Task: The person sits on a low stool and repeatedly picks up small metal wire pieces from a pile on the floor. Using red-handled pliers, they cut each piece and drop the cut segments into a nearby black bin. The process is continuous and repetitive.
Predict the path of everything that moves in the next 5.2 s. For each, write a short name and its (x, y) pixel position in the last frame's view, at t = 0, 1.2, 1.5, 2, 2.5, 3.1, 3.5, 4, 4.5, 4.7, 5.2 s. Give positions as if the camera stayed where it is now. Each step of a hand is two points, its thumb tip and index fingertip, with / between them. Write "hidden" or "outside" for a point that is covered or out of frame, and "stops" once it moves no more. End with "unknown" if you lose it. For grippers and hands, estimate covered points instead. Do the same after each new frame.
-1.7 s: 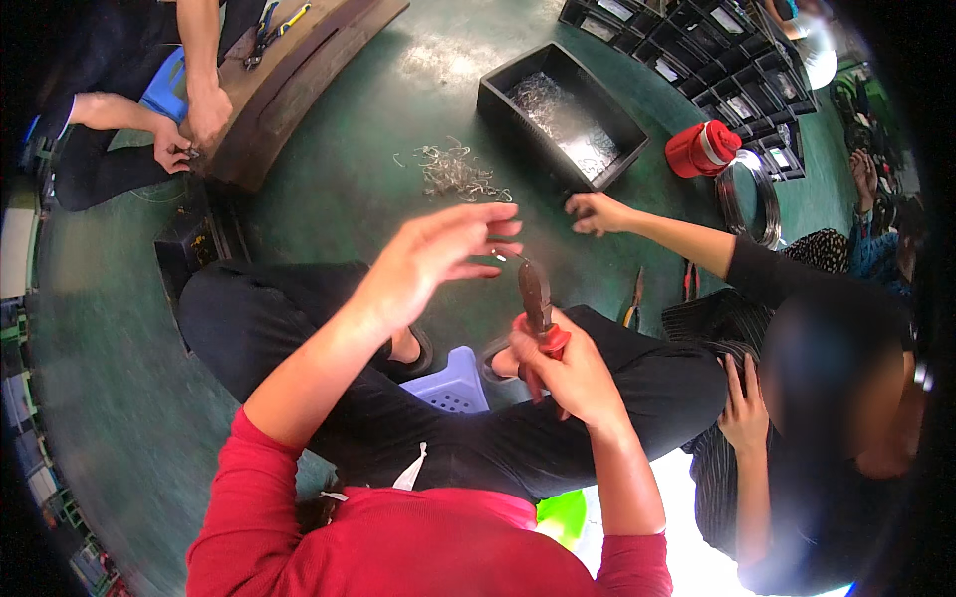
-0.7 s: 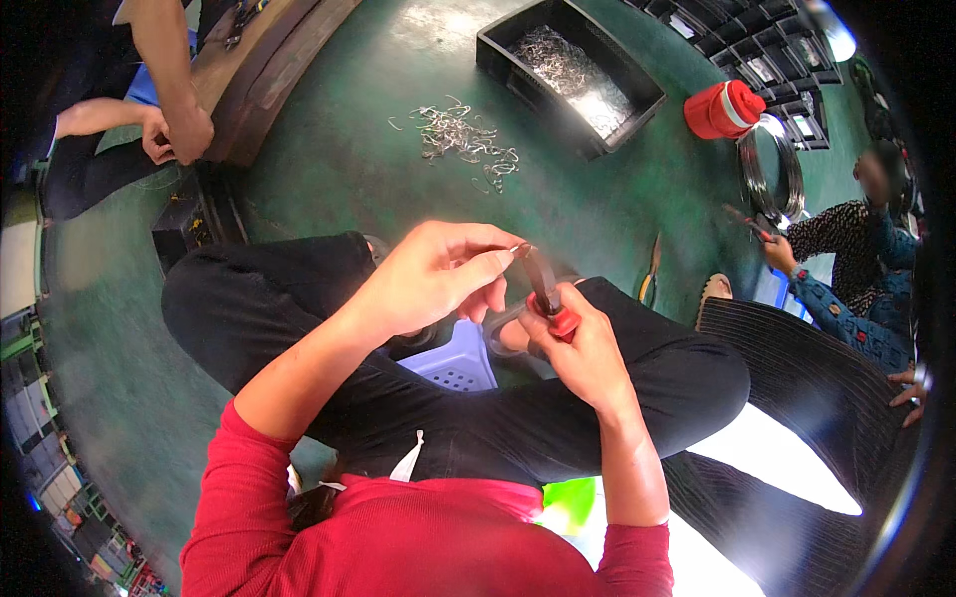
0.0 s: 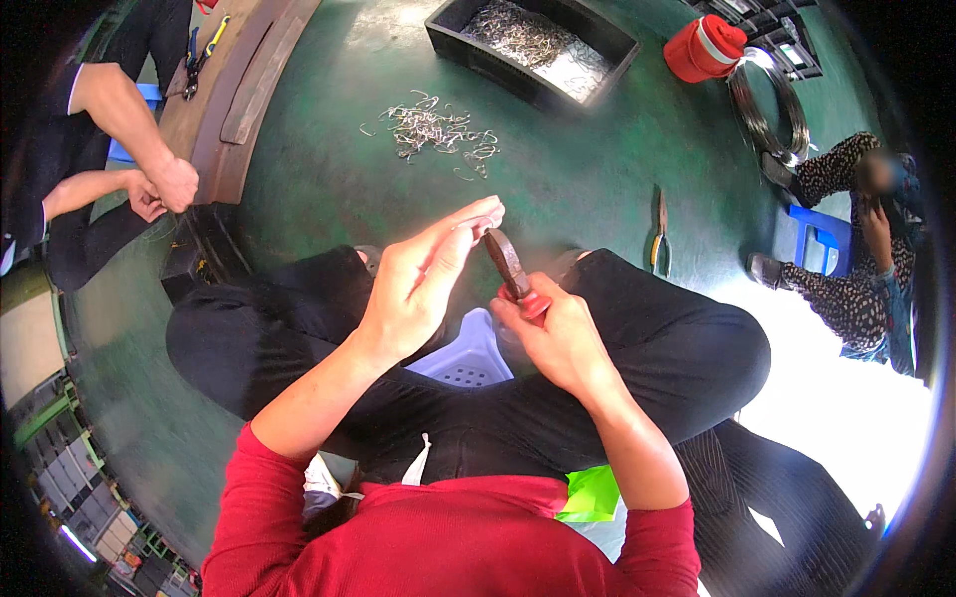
small bent wire piece: (487, 225) (471, 227) (476, 216) (475, 217) (477, 216) (476, 219) (457, 233) (447, 226) (458, 230) (462, 230) (473, 222)
left hand: (466, 232)/(490, 206) (456, 221)/(466, 214) (456, 216)/(468, 204) (452, 212)/(467, 195) (461, 210)/(494, 198) (467, 220)/(489, 200) (451, 224)/(462, 216) (446, 213)/(450, 212) (458, 219)/(459, 217) (460, 223)/(465, 218) (462, 226)/(494, 213)
right hand: (497, 305)/(517, 304) (507, 316)/(515, 308) (484, 323)/(485, 329) (498, 303)/(517, 301) (493, 296)/(514, 297) (484, 305)/(477, 336) (508, 298)/(532, 283) (521, 303)/(536, 273) (526, 308)/(536, 272) (520, 308)/(532, 279) (493, 311)/(518, 302)

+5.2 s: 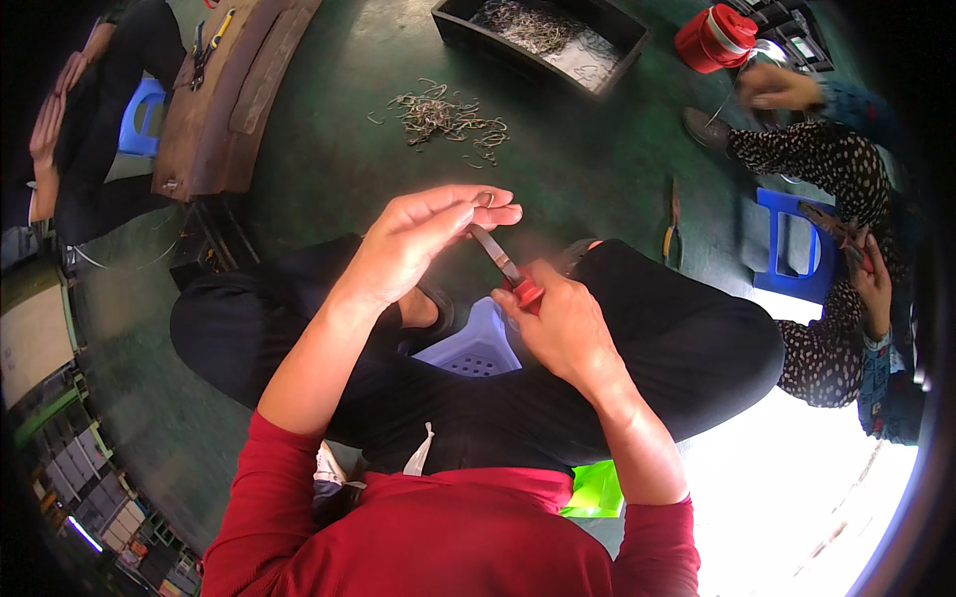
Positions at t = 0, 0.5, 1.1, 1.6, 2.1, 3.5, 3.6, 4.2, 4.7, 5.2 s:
red-handled pliers: (515, 278) (514, 290) (514, 310) (531, 279) (522, 276) (543, 277) (543, 272) (537, 283) (538, 282) (529, 278)
small bent wire piece: (481, 204) (483, 207) (480, 217) (464, 197) (482, 212) (505, 226) (508, 222) (495, 235) (494, 239) hidden
left hand: (469, 207)/(502, 195) (468, 215)/(504, 195) (458, 218)/(487, 189) (451, 204)/(462, 191) (467, 217)/(485, 214) (497, 241)/(509, 225) (491, 232)/(509, 219) (474, 241)/(503, 239) (479, 248)/(496, 247) (485, 102)/(491, 96)
right hand: (501, 297)/(527, 288) (493, 309)/(515, 310) (496, 332)/(497, 356) (504, 302)/(518, 291) (499, 298)/(513, 287) (517, 276)/(539, 270) (516, 276)/(537, 271) (513, 290)/(532, 286) (514, 283)/(534, 276) (517, 296)/(535, 286)

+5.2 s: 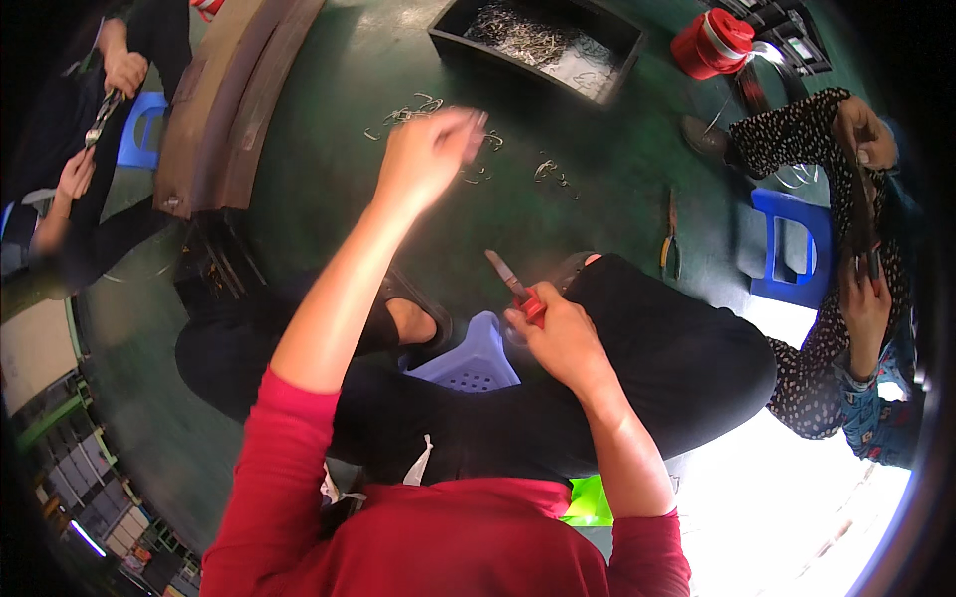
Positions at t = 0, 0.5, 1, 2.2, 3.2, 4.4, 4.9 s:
red-handled pliers: (523, 297) (520, 310) (514, 298) (522, 294) (531, 299) (499, 331) (491, 339)
small bent wire piece: hidden hidden hidden (483, 241) (484, 260) (468, 225) (474, 236)
left hand: (476, 124)/(483, 117) (464, 162)/(462, 156) (464, 190)/(463, 183) (469, 247)/(488, 242) (467, 270)/(478, 268) (456, 224)/(475, 216) (462, 237)/(487, 222)
right hand: (511, 315)/(529, 304) (520, 321)/(535, 303) (508, 308)/(525, 292) (499, 320)/(514, 314) (508, 303)/(528, 296) (481, 342)/(467, 349) (483, 341)/(453, 365)

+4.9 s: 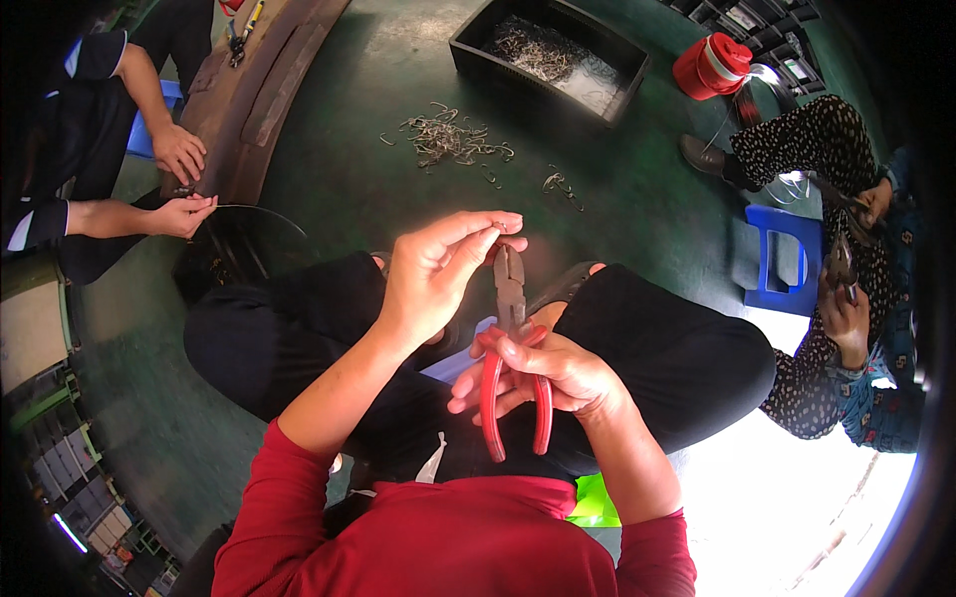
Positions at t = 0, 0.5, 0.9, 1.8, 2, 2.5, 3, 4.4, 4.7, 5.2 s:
red-handled pliers: (512, 334) (551, 298) (553, 300) (552, 297) (552, 297) (571, 275) (584, 279) (592, 306) (606, 257) (565, 270)
small bent wire piece: (500, 233) (501, 243) (514, 253) (515, 251) (515, 252) (536, 231) (509, 199) hidden hidden hidden
small bent wire piece: hidden hidden hidden hidden hidden hidden hidden hidden (516, 132) (510, 212)
left hand: (490, 232)/(513, 220) (480, 229)/(506, 226) (493, 260)/(521, 251) (494, 252)/(521, 249) (496, 257)/(522, 253) (519, 251)/(530, 246) (530, 241)/(535, 227) (491, 169)/(488, 166) (506, 140)/(515, 141) (502, 208)/(525, 208)
right hand: (507, 334)/(472, 360) (526, 314)/(545, 306) (530, 308)/(551, 295) (530, 306)/(551, 298) (527, 301)/(549, 295) (547, 285)/(564, 280) (566, 301)/(569, 283) (607, 307)/(609, 290) (588, 274)/(599, 258) (550, 291)/(560, 282)

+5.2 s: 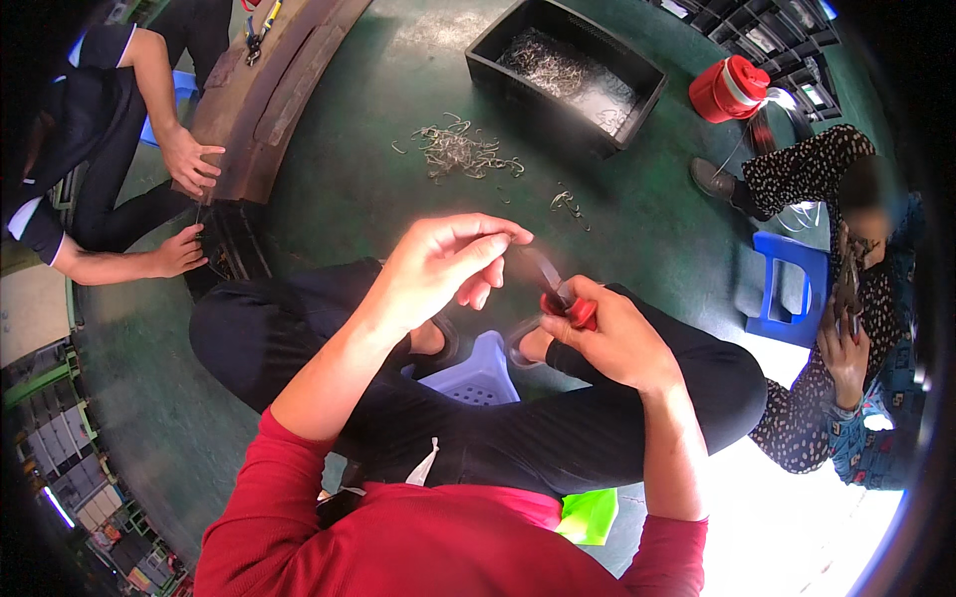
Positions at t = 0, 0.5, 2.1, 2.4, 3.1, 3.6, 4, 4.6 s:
red-handled pliers: (562, 300) (557, 300) (571, 302) (568, 286) (528, 334) (538, 328) (563, 298) (555, 302)
small bent wire piece: (511, 240) (510, 244) (526, 263) (522, 241) (488, 216) (504, 231) (512, 243) (520, 240)
left hand: (501, 239)/(525, 239) (501, 247)/(524, 244) (510, 288)/(520, 271) (506, 254)/(522, 247) (479, 224)/(510, 207) (491, 236)/(526, 225) (493, 246)/(506, 250) (493, 249)/(511, 243)
right hand: (544, 321)/(556, 310) (537, 324)/(557, 317) (555, 298)/(576, 293) (552, 298)/(569, 287) (507, 348)/(485, 355) (516, 343)/(497, 360) (542, 318)/(562, 300) (535, 328)/(543, 310)

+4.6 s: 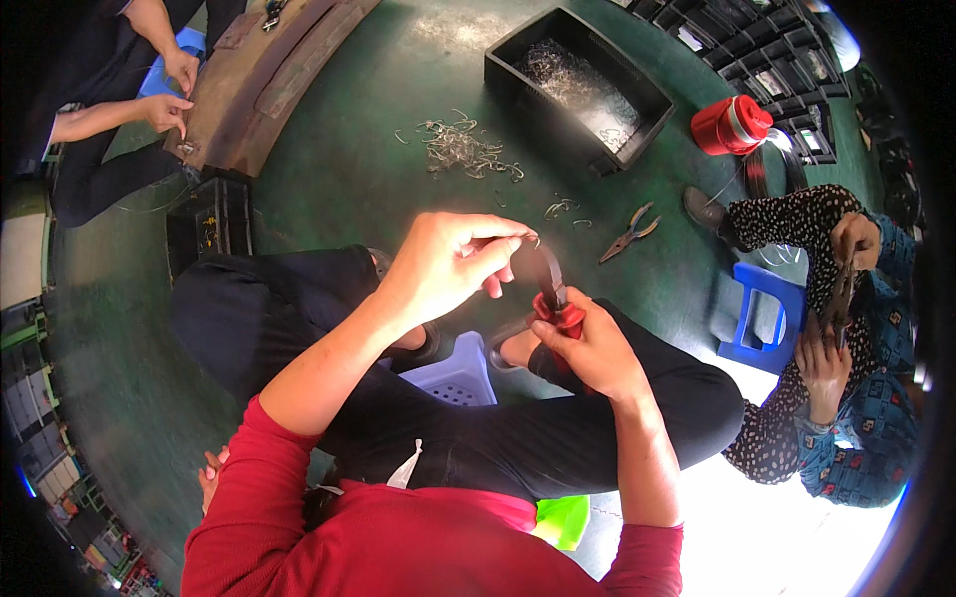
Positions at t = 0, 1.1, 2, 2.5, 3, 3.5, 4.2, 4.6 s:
red-handled pliers: (556, 303) (570, 307) (596, 308) (639, 325) (616, 327) (609, 316) (589, 282) (579, 290)
small bent wire piece: (532, 239) (540, 256) (546, 189) hidden hidden hidden hidden hidden
small bent wire piece: hidden hidden hidden hidden hidden (527, 186) (584, 209) (573, 218)
left hand: (509, 243)/(525, 240) (519, 268)/(536, 262) (541, 203)/(543, 196) (551, 169)/(549, 166) (482, 195)/(472, 189) (527, 191)/(524, 193) (566, 207)/(583, 194) (547, 221)/(568, 206)
right hand: (536, 326)/(542, 310) (554, 311)/(563, 299) (573, 317)/(572, 301) (616, 320)/(615, 310) (594, 327)/(597, 312) (587, 319)/(586, 310) (571, 295)/(580, 284) (558, 306)/(571, 295)

